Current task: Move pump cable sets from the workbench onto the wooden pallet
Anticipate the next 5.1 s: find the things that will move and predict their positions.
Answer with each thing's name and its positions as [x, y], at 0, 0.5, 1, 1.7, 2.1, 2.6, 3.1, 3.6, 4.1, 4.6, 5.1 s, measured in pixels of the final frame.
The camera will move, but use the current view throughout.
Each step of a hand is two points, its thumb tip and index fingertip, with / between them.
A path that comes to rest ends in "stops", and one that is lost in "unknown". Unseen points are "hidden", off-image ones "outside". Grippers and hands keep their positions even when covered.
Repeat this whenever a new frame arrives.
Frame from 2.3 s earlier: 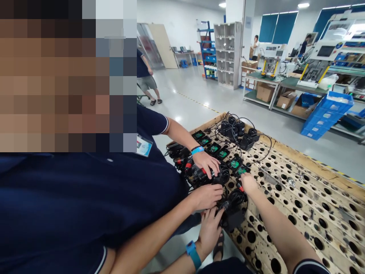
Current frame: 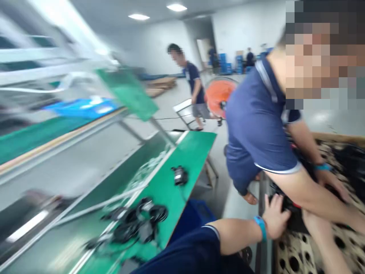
left hand: [286, 226]/[290, 212] [231, 240]/[231, 224] outside outside outside outside outside outside unknown

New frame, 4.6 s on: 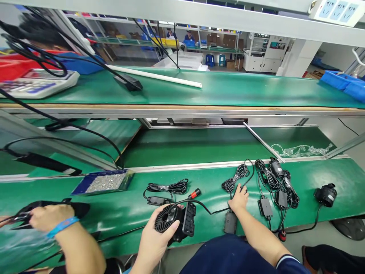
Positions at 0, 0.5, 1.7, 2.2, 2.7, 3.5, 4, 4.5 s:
left hand: [178, 220]/[171, 209] [173, 210]/[172, 199] unknown

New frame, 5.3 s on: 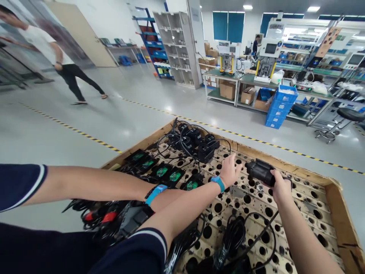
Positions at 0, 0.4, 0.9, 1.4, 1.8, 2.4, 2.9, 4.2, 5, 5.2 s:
black pump with coiled cable, adapter and red connector: [248, 221] [246, 206] [252, 198] [237, 199] [238, 210] [234, 240] [232, 256] [260, 259] [271, 253] [269, 243]
black pump with coiled cable, adapter and red connector: [187, 236] [206, 213] [204, 207] [189, 216] [187, 220] [183, 225] [181, 228] stops
left hand: [241, 165]/[237, 153] [231, 164]/[228, 153] [231, 153]/[233, 151] [197, 157]/[196, 152] unknown
right hand: [270, 169]/[271, 171] [261, 159]/[263, 159] [254, 152]/[259, 151] [222, 149]/[222, 146] [220, 146]/[225, 140] outside/[257, 233] outside/[246, 272] outside outside [321, 262]/outside

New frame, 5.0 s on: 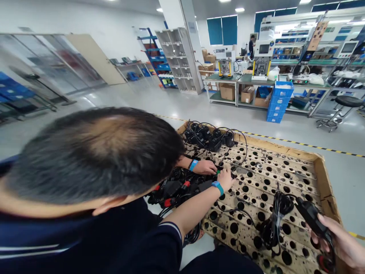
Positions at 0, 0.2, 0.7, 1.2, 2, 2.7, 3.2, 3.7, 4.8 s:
black pump with coiled cable, adapter and red connector: [268, 207] [267, 202] [267, 204] [267, 208] [270, 205] [242, 203] [229, 233] [229, 240] [222, 214]
left hand: [235, 179]/[229, 168] [236, 180]/[230, 169] [234, 181]/[228, 170] [228, 203]/[223, 188] [249, 205]/[245, 192] [235, 223]/[233, 218] [227, 226]/[220, 219] [224, 231]/[232, 244] [216, 214]/[214, 215]
right hand: [315, 217]/[311, 230] [301, 205]/[300, 218] [287, 202]/[287, 210] [283, 212]/[283, 221] [304, 214]/[288, 224] [288, 228]/[287, 244] [284, 261]/[264, 225] outside/[250, 266] [211, 245]/[204, 240]

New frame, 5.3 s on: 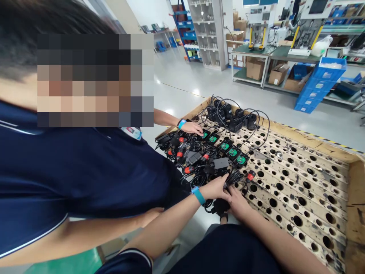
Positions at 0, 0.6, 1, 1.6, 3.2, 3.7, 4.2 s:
black pump with coiled cable, adapter and red connector: [233, 185] [238, 185] [236, 185] [244, 182] [241, 158] [239, 155] [239, 159]
left hand: [230, 201]/[231, 178] [227, 187]/[230, 177] unknown
right hand: [230, 210]/[222, 192] [253, 182]/[255, 178] [231, 176]/[224, 176] [239, 192]/[255, 182] [253, 128]/[255, 132] [243, 121]/[247, 124] [237, 129]/[237, 129]

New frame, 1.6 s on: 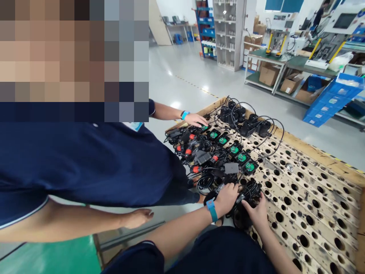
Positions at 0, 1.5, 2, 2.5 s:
black pump with coiled cable, adapter and red connector: [249, 190] [249, 165] [248, 162] [247, 165]
left hand: [236, 193]/[237, 186] [249, 130]/[249, 124] [253, 124]/[253, 124] [253, 125]/[253, 124]
right hand: [244, 200]/[260, 191] [264, 135]/[264, 140] [256, 127]/[258, 130] [248, 134]/[248, 134]

